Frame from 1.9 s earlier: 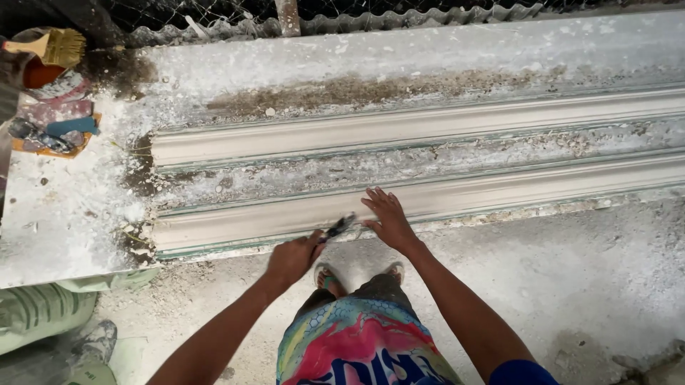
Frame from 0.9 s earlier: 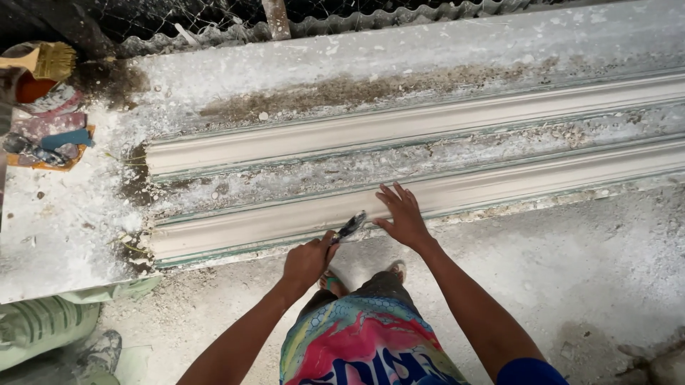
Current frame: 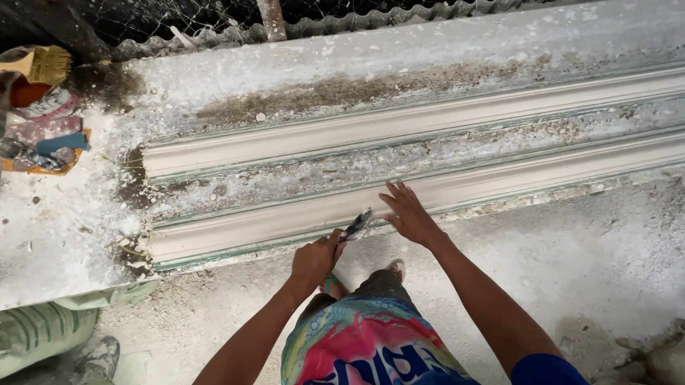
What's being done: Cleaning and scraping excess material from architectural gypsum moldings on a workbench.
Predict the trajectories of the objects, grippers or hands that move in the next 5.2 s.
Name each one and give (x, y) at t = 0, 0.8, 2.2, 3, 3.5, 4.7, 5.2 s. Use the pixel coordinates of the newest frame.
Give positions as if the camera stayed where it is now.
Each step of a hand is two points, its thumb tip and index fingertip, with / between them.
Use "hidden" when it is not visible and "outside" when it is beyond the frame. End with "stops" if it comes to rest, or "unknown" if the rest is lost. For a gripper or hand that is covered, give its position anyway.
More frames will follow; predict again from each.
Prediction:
dark-handled metal putty knife: (354, 227) (361, 225) (376, 222) (395, 221) (386, 222) (392, 221) (394, 218)
left hand: (343, 245)/(339, 233) (349, 244)/(343, 232) (365, 241)/(359, 228) (385, 239)/(379, 226) (376, 240)/(369, 228) (381, 239)/(373, 228) (384, 237)/(377, 223)
right hand: (384, 217)/(378, 195) (390, 216)/(391, 192) (403, 214)/(407, 189) (411, 215)/(423, 187) (417, 213)/(423, 188) (432, 209)/(433, 184) (434, 208)/(435, 183)

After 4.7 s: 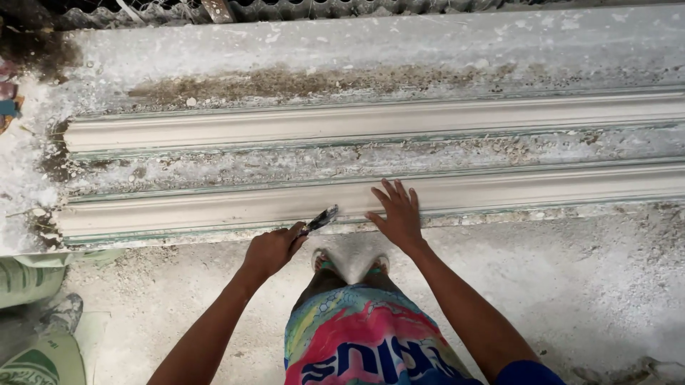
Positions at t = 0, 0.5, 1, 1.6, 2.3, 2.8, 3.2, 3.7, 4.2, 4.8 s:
dark-handled metal putty knife: (319, 221) (323, 218) (331, 219) (326, 219) (332, 218) (330, 218) (341, 219) (355, 218) (343, 219) (361, 220)
left hand: (302, 239)/(301, 227) (307, 237)/(307, 222) (316, 236)/(316, 221) (311, 237)/(310, 224) (315, 235)/(315, 223) (315, 237)/(314, 224) (326, 236)/(326, 222) (340, 234)/(339, 221) (328, 238)/(326, 224) (348, 237)/(346, 222)
right hand: (367, 214)/(372, 189) (368, 213)/(374, 188) (371, 214)/(376, 188) (376, 213)/(383, 187) (377, 214)/(382, 187) (377, 214)/(383, 186) (378, 214)/(384, 187) (380, 215)/(383, 188) (385, 216)/(384, 191) (399, 215)/(405, 189)

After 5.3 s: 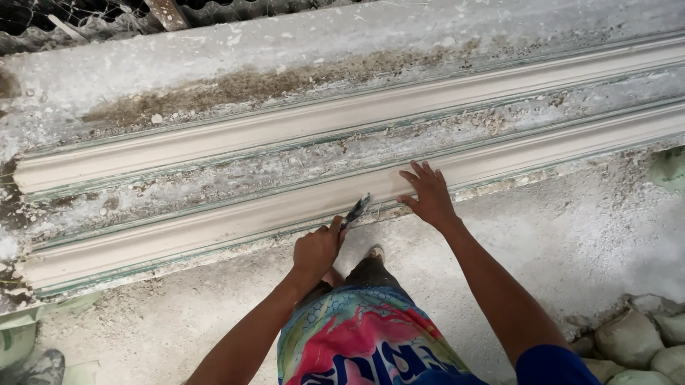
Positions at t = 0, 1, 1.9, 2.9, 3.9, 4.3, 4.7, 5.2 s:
dark-handled metal putty knife: (354, 213) (363, 211) (346, 214) (360, 211) (376, 205) (379, 204) (375, 207) (390, 202)
left hand: (344, 232)/(337, 218) (354, 231)/(348, 217) (337, 234)/(331, 222) (351, 231)/(344, 219) (361, 224)/(356, 213) (368, 226)/(362, 214) (364, 225)/(359, 213) (379, 221)/(373, 209)

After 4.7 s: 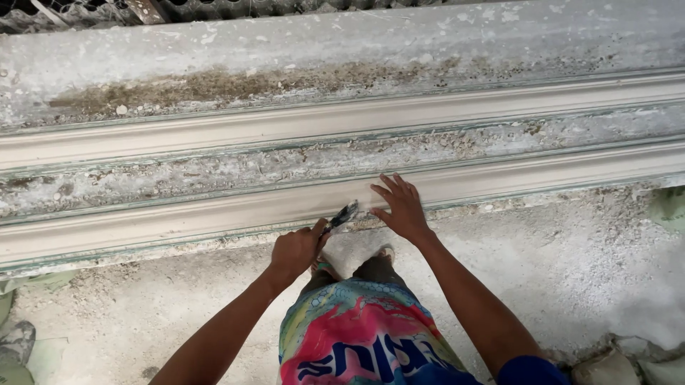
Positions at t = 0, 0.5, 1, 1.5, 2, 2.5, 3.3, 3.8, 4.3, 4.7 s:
dark-handled metal putty knife: (339, 218) (356, 214) (352, 217) (372, 215) (373, 218) (400, 214) (394, 211) (412, 207) (422, 212) (421, 220)
left hand: (325, 236)/(324, 223) (342, 233)/(339, 220) (339, 235)/(336, 222) (357, 233)/(354, 219) (360, 236)/(356, 221) (390, 229)/(384, 216) (385, 227)/(378, 214) (403, 224)/(394, 212) (418, 231)/(411, 218) (413, 237)/(408, 222)
right hand: (370, 210)/(370, 186) (373, 209)/(371, 185) (390, 209)/(390, 183) (391, 211)/(391, 185) (406, 211)/(403, 190) (414, 209)/(414, 188) (421, 205)/(423, 183) (425, 203)/(426, 181) (448, 198)/(436, 183) (441, 198)/(435, 180)

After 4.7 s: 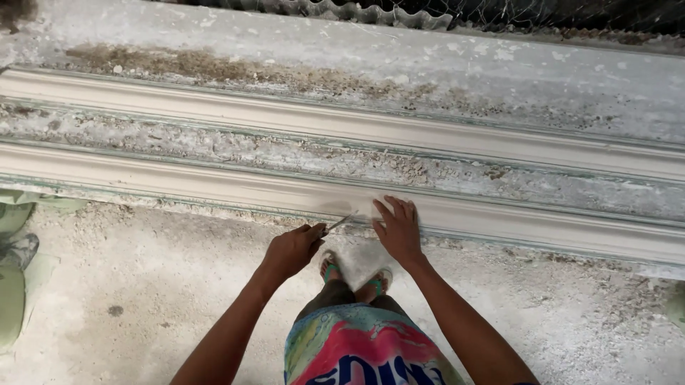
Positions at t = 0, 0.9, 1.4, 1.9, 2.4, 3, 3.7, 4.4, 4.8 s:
dark-handled metal putty knife: (333, 227) (324, 214) (346, 218) (336, 219) (369, 226) (373, 226) (384, 231) (383, 227) (393, 231)
left hand: (316, 239)/(321, 225) (305, 226)/(311, 215) (325, 230)/(332, 219) (320, 231)/(322, 219) (351, 239)/(354, 226) (354, 239)/(357, 226) (366, 245)/(368, 231) (368, 240)/(368, 223) (378, 244)/(378, 227)
right hand: (371, 217)/(371, 198) (364, 217)/(370, 197) (369, 218)/(371, 198) (384, 223)/(392, 202) (389, 227)/(393, 205) (397, 228)/(397, 206) (400, 230)/(403, 207) (412, 229)/(416, 208) (418, 231)/(423, 210)

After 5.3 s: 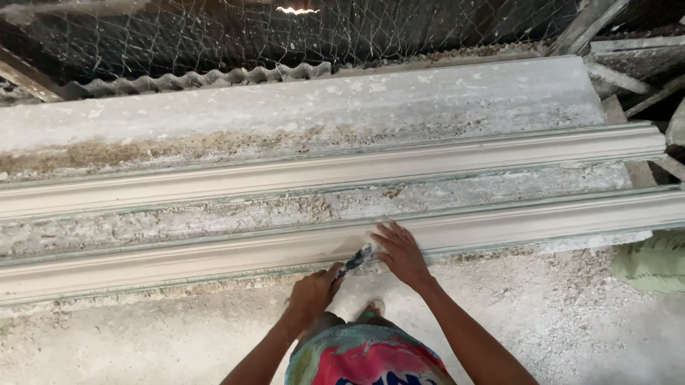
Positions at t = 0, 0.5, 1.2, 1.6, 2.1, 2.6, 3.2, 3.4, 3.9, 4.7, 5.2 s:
dark-handled metal putty knife: (353, 261) (347, 260) (360, 257) (371, 256) (361, 259) (367, 255) (383, 261) (384, 260) (384, 263) (408, 259) (426, 258)
left hand: (341, 281)/(339, 263) (333, 280)/(333, 265) (344, 275)/(345, 260) (359, 273)/(358, 257) (349, 276)/(348, 261) (352, 272)/(352, 258) (369, 280)/(368, 266) (371, 280)/(369, 267) (371, 280)/(369, 263) (395, 277)/(392, 262) (415, 274)/(410, 261)
right hand: (375, 255)/(373, 234) (377, 253)/(374, 233) (379, 253)/(379, 231) (384, 251)/(385, 229) (383, 254)/(392, 230) (387, 249)/(390, 229) (402, 254)/(401, 233) (402, 254)/(402, 233) (410, 257)/(411, 235) (429, 258)/(431, 234) (437, 257)/(439, 234)

